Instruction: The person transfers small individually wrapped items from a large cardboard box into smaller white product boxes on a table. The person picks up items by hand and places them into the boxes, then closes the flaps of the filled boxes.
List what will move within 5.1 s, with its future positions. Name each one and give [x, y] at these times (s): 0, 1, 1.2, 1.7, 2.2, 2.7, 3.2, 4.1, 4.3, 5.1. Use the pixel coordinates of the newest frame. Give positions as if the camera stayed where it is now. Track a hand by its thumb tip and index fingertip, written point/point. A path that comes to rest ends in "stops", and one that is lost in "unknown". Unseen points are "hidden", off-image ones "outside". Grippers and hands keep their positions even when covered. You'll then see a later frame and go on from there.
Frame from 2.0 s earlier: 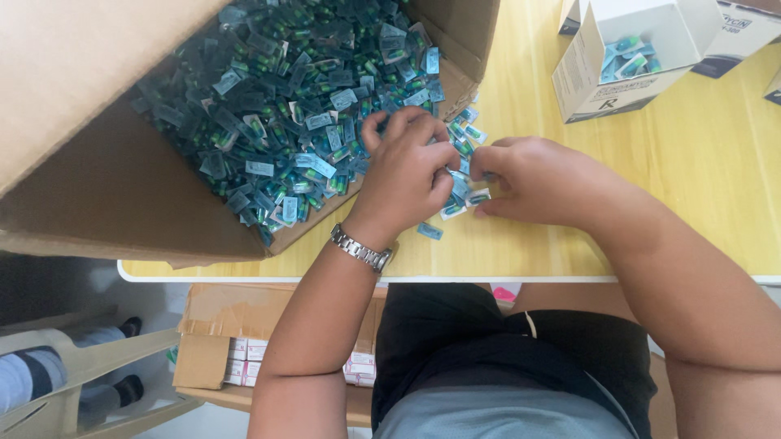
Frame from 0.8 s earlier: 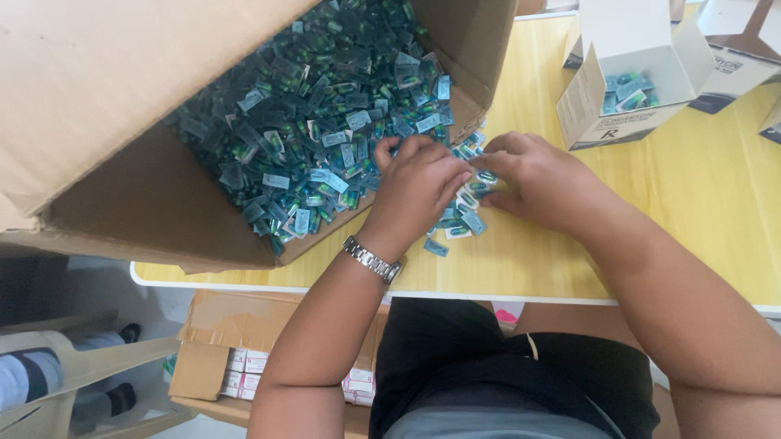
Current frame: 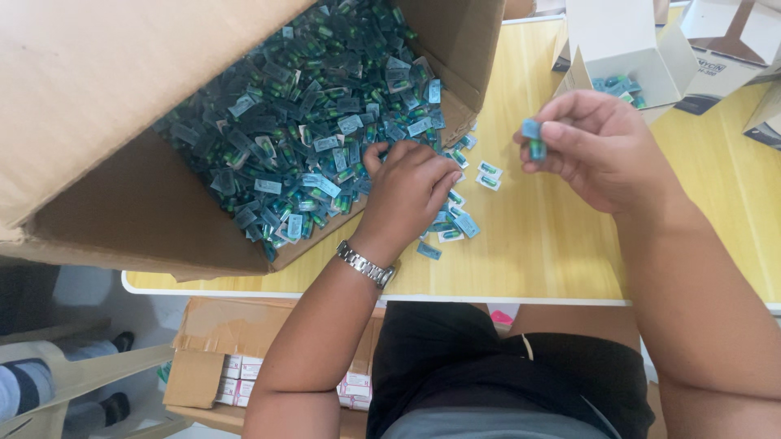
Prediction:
left hand: [456, 175]/[454, 177] [452, 170]/[451, 168] [451, 169]/[450, 166] [448, 165]/[448, 165] [441, 159]/[442, 158] [445, 157]/[451, 151] [443, 173]/[442, 162] [436, 167]/[442, 162] stops
right hand: [554, 123]/[548, 119] [487, 186]/[490, 169] [486, 185]/[489, 172] [626, 91]/[654, 64] [467, 176]/[464, 164] [465, 164]/[474, 157] [628, 74]/[645, 70] [483, 173]/[480, 158] [483, 173]/[477, 160] [477, 176]/[470, 165]

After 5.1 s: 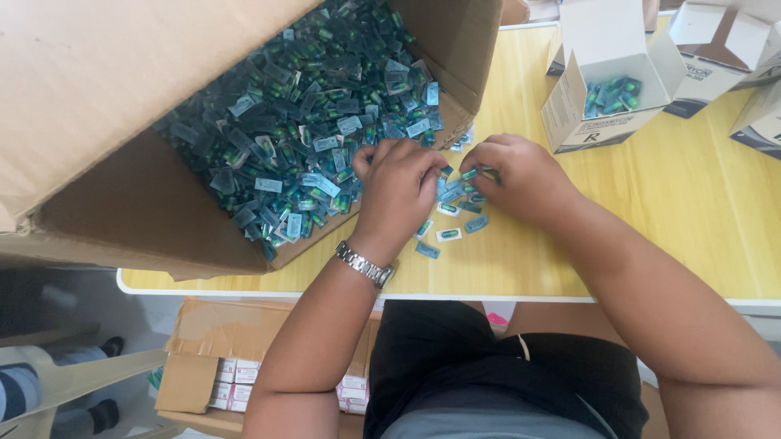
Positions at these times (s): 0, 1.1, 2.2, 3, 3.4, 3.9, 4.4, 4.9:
bunch of blue capsule packets: hidden [477, 180] [637, 56] hidden hidden hidden hidden hidden
pair of blue capsule packets: hidden hidden [501, 187] [505, 192] [501, 188] [490, 181] [486, 187] [637, 51]
right hand: [476, 177]/[469, 166] [487, 197]/[475, 171] [629, 89]/[651, 64] [503, 189]/[493, 181] [514, 202]/[494, 186] [510, 189]/[500, 178] [486, 196]/[464, 179] [622, 89]/[621, 75]

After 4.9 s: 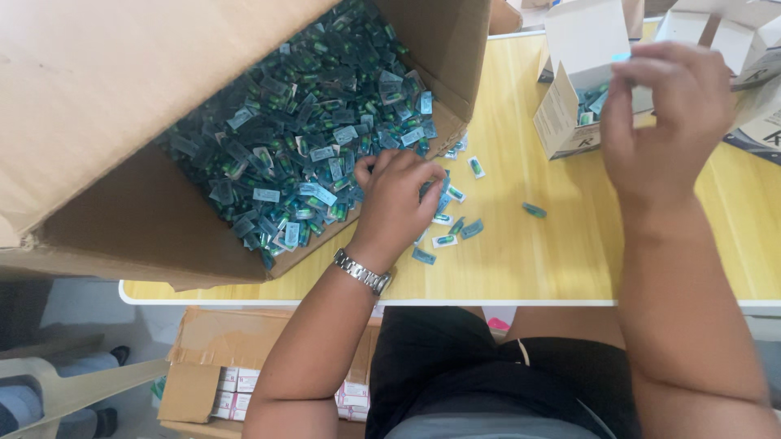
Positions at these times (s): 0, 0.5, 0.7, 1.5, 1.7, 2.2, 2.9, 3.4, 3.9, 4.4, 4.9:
bunch of blue capsule packets: [476, 167] [472, 174] [470, 176] [475, 187] [627, 66] hidden hidden hidden hidden hidden hidden
blue capsule packet: hidden hidden hidden [455, 193] [455, 193] [455, 193] [473, 198] [616, 66] hidden hidden hidden
left hand: [439, 186]/[439, 181] [433, 189]/[439, 182] [434, 190]/[440, 182] [436, 188]/[439, 181] [437, 190]/[440, 182] [434, 189]/[436, 184] [436, 191]/[435, 184] [437, 190]/[436, 182] [421, 175]/[428, 155] [428, 182]/[431, 172] [428, 182]/[432, 173]
right hand: [607, 94]/[606, 81] [477, 183]/[473, 162] [483, 187]/[471, 179] [497, 198]/[489, 197] [605, 104]/[598, 102] [482, 187]/[475, 169] [477, 200]/[479, 193] [624, 93]/[635, 87] [447, 217]/[433, 194] [477, 227]/[457, 204] [468, 216]/[455, 205]

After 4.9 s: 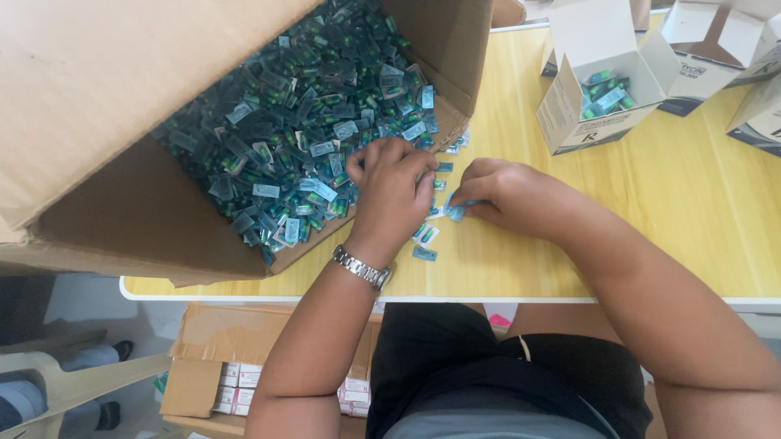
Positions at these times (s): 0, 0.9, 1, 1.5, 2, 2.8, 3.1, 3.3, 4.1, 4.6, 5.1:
blue capsule packet: hidden hidden hidden [494, 213] [494, 205] [500, 186] [608, 83] [600, 94] hidden hidden hidden
blue capsule packet: hidden hidden hidden hidden hidden [482, 210] [482, 210] [482, 210] [462, 213] [448, 215] [654, 56]
right hand: [471, 213]/[458, 202] [460, 209]/[456, 200] [462, 204]/[457, 193] [498, 196]/[489, 189] [494, 200]/[483, 195] [508, 183]/[501, 174] [622, 89]/[627, 74] [589, 113]/[594, 94] [489, 217]/[481, 213] [461, 223]/[442, 208] [641, 94]/[652, 74]

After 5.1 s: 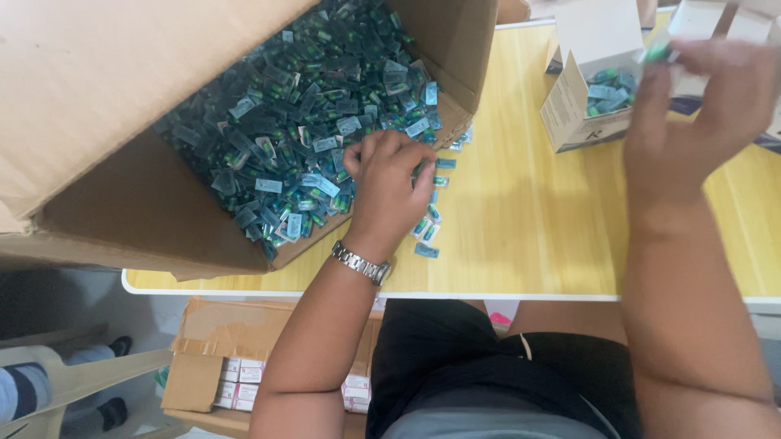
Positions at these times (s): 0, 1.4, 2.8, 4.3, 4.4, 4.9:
bunch of blue capsule packets: [459, 141] [454, 157] [437, 205] hidden hidden hidden
bunch of blue capsule packets: hidden hidden hidden [468, 204] [465, 199] [473, 181]
left hand: [430, 170]/[432, 164] [412, 161]/[419, 155] [403, 154]/[407, 152] [427, 173]/[433, 168] stops
right hand: [644, 92]/[656, 72] [451, 175]/[468, 143] [441, 214]/[439, 200] [511, 162]/[503, 145] [477, 211]/[462, 184] [473, 192]/[472, 171]

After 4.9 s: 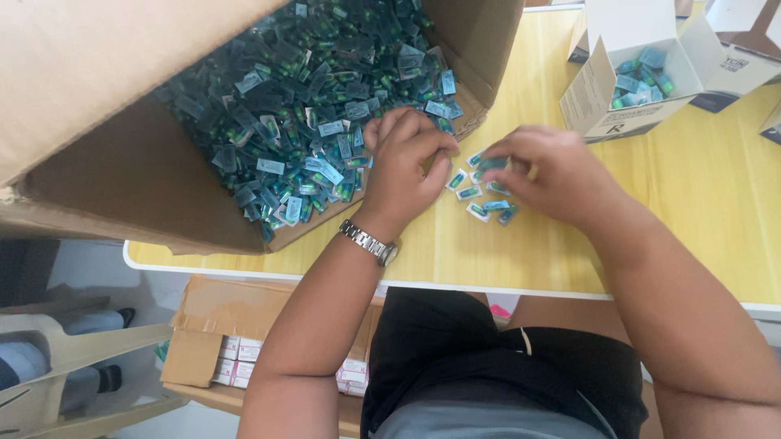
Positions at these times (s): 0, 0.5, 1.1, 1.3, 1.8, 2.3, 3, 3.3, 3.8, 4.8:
bunch of blue capsule packets: [492, 166] [709, 29] hidden hidden hidden hidden hidden hidden hidden hidden
bunch of blue capsule packets: hidden [501, 185] [501, 185] [501, 187] [498, 184] [560, 101] hidden hidden hidden hidden
pair of blue capsule packets: hidden hidden hidden hidden [477, 161] [477, 161] [470, 168] [475, 170] [652, 66] hidden
right hand: [491, 178]/[491, 156] [713, 56]/[709, 45] [610, 105]/[617, 83] [511, 211]/[504, 183] [492, 197]/[490, 187] [567, 123]/[575, 120] [482, 178]/[466, 155] [486, 173]/[476, 162] [663, 82]/[668, 61] [483, 226]/[482, 212]

